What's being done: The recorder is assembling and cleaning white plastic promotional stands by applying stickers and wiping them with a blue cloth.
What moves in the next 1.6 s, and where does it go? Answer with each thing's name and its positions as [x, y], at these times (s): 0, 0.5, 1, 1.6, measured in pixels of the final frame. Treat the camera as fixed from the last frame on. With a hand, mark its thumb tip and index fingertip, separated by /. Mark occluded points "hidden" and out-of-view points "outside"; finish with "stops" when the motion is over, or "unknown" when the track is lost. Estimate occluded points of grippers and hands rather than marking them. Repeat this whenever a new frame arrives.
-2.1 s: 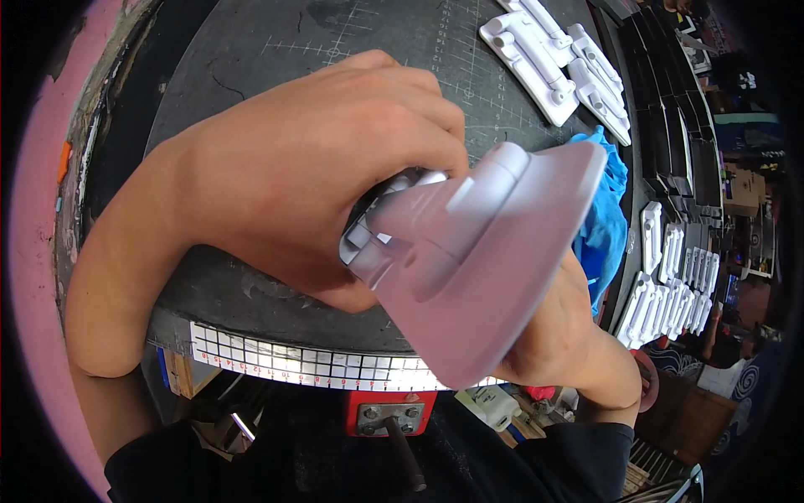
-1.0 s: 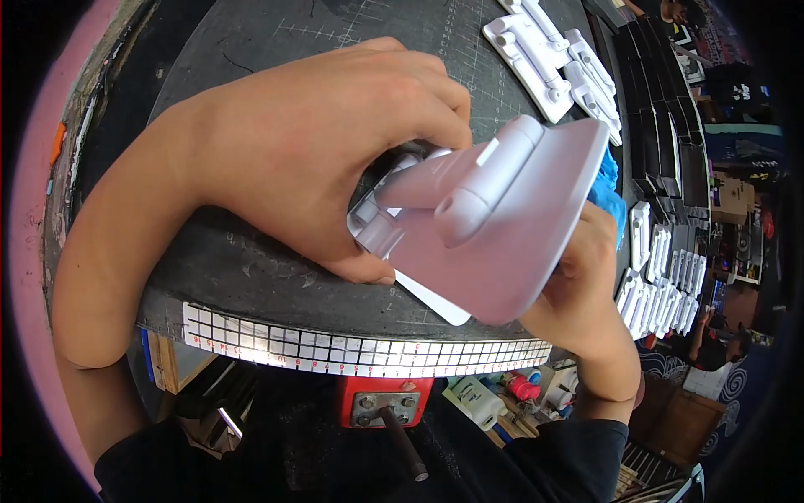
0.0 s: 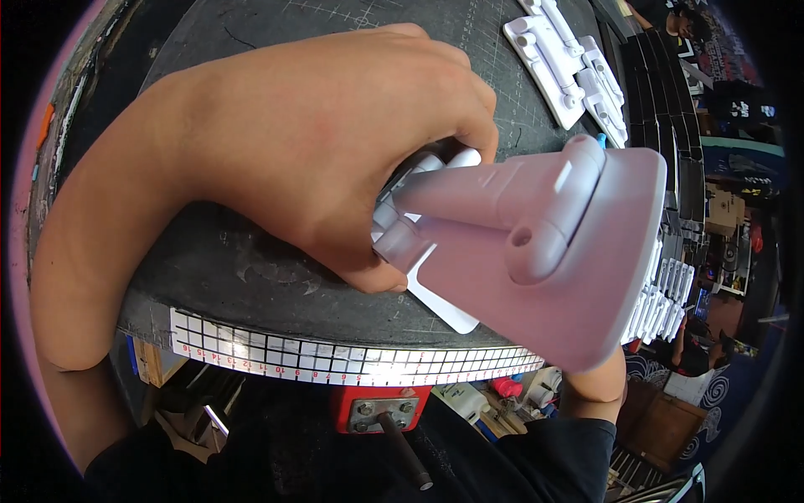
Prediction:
left hand: [402, 235]/[464, 165] [386, 257]/[439, 177] [370, 250]/[446, 171] [376, 256]/[461, 181]
right hand: [465, 244]/[472, 210] [491, 251]/[503, 211] [486, 268]/[490, 233] [481, 274]/[484, 237]

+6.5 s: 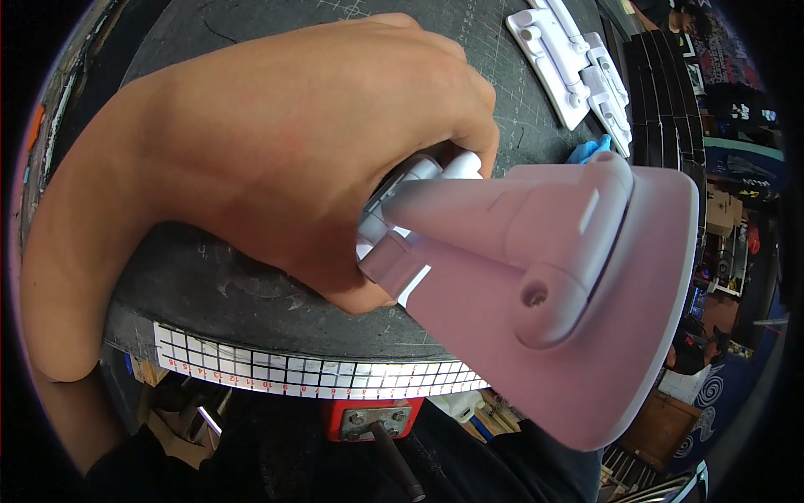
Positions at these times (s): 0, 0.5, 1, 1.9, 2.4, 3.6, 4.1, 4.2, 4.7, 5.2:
right hand: [464, 291]/[460, 261] [458, 286]/[462, 261] [458, 275]/[461, 252] [467, 293]/[464, 268] [478, 297]/[470, 269] [468, 277]/[481, 252] [476, 288]/[476, 244] [468, 284]/[469, 243] [477, 275]/[477, 234] [494, 277]/[486, 240]

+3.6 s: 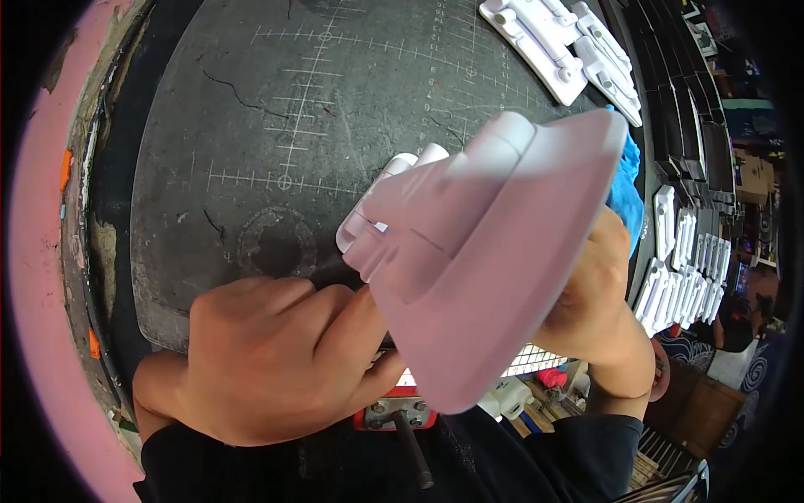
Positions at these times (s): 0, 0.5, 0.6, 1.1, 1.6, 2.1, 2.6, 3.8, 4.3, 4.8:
blue cloth: [626, 189] [626, 189] [626, 189] [626, 189] [626, 189] [626, 189] [626, 189] [616, 242] [572, 255] [561, 216]
left hand: [389, 341]/[367, 315] [392, 346]/[407, 267] [392, 343]/[409, 264] [379, 343]/[403, 269] [389, 336]/[367, 301] [386, 337]/[357, 313] [381, 347]/[340, 342] [404, 259]/[390, 260] [390, 251]/[384, 248] [379, 271]/[398, 256]
right hand: [471, 264]/[475, 238] [478, 274]/[471, 232] [471, 271]/[466, 231] [480, 262]/[474, 222] [497, 263]/[485, 227] [481, 254]/[479, 188] [509, 296]/[498, 253] [583, 203]/[605, 171] [536, 271]/[534, 248] [481, 312]/[471, 302]

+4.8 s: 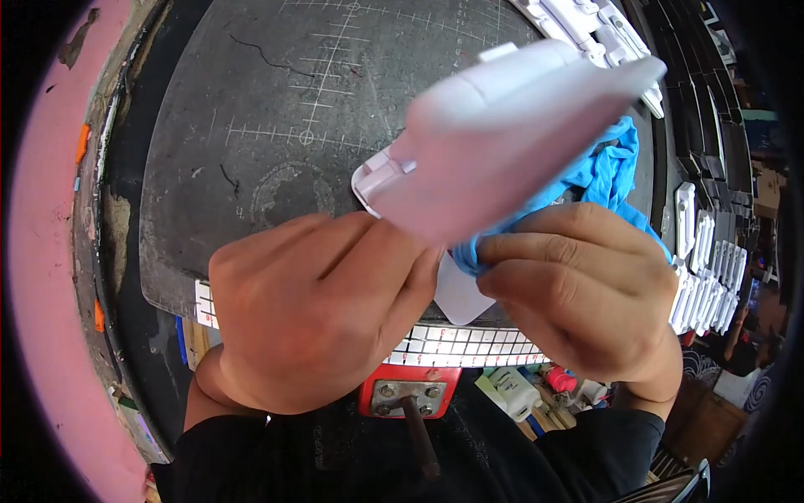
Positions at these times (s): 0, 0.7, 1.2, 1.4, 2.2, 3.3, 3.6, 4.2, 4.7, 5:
blue cloth: [590, 182] [467, 233] [565, 159] [565, 154] [577, 144] [562, 111] stops
red logo sticker: hidden hidden [459, 247] hidden hidden hidden [464, 231] [460, 236] [459, 239] [455, 244]
left hand: [399, 241]/[420, 223] [412, 259]/[403, 254] [413, 254]/[407, 244] [410, 248]/[406, 241] [416, 232]/[404, 236] [410, 255]/[414, 241] [409, 251]/[411, 238] [409, 252]/[413, 239] [410, 255]/[414, 240] [407, 281]/[423, 216]
right hand: [504, 291]/[495, 274] [491, 261]/[459, 244] [495, 238]/[477, 228] [493, 237]/[479, 227] [488, 230]/[476, 221] [517, 237]/[502, 203] [507, 219]/[488, 188] [488, 228]/[469, 205] [481, 237]/[465, 208] [492, 237]/[472, 202]

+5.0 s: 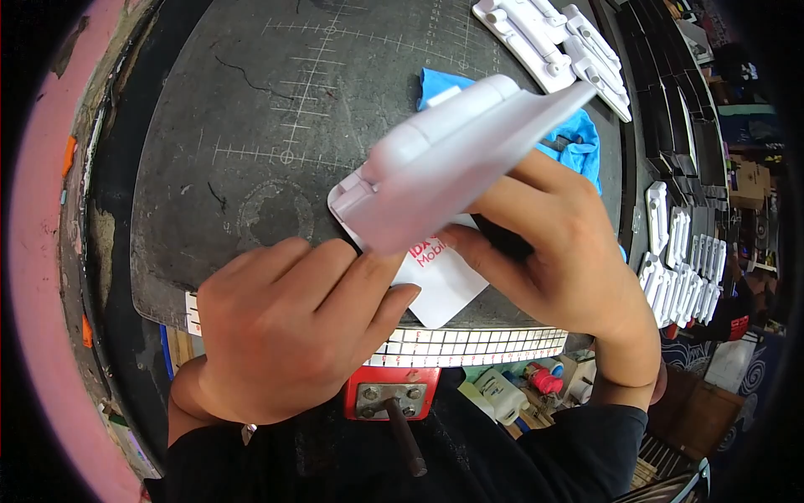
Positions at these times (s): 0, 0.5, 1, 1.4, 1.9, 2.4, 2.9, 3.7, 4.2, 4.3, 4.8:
blue cloth: [569, 141] [569, 141] [569, 141] [569, 141] [569, 141] [569, 141] [569, 141] [569, 141] [546, 210] [546, 229] [503, 238]
left hand: [383, 288]/[395, 227] [386, 307]/[398, 239] [401, 300]/[381, 273] [398, 300]/[379, 277] [390, 297]/[380, 269] [383, 296]/[381, 264] [387, 284]/[383, 250] unknown
right hand: [462, 244]/[440, 212] [455, 241]/[442, 201] [457, 257]/[455, 221] [456, 261]/[458, 227] [461, 270]/[460, 226] [459, 258]/[455, 226] [472, 232]/[451, 205] [493, 128]/[510, 135] [482, 135]/[478, 114] [498, 141]/[497, 122] [462, 236]/[464, 195]

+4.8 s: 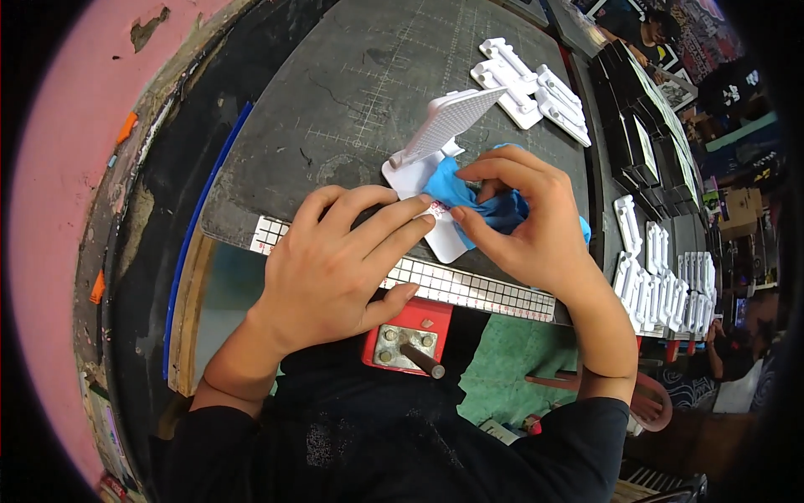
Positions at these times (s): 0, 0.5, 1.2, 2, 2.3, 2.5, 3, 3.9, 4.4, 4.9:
blue cloth: [490, 205] [501, 200] [481, 201] [483, 192] [482, 196] [486, 205] [484, 195] [542, 225] [504, 185] [504, 185]
left hand: [399, 287]/[425, 221] [402, 291]/[426, 225] [398, 287]/[426, 225] [401, 286]/[425, 225] [400, 283]/[424, 224] [406, 279]/[421, 222] [404, 280]/[418, 232] [399, 286]/[420, 234] [416, 296]/[425, 247] [425, 294]/[422, 256]
right hand: [463, 210]/[463, 182] [459, 214]/[455, 205] [457, 194]/[455, 187] [456, 203]/[456, 198] [455, 198]/[454, 195] [459, 198]/[456, 195] [458, 200]/[457, 194] [505, 152]/[506, 145] [461, 231]/[463, 205] [454, 222]/[455, 194]

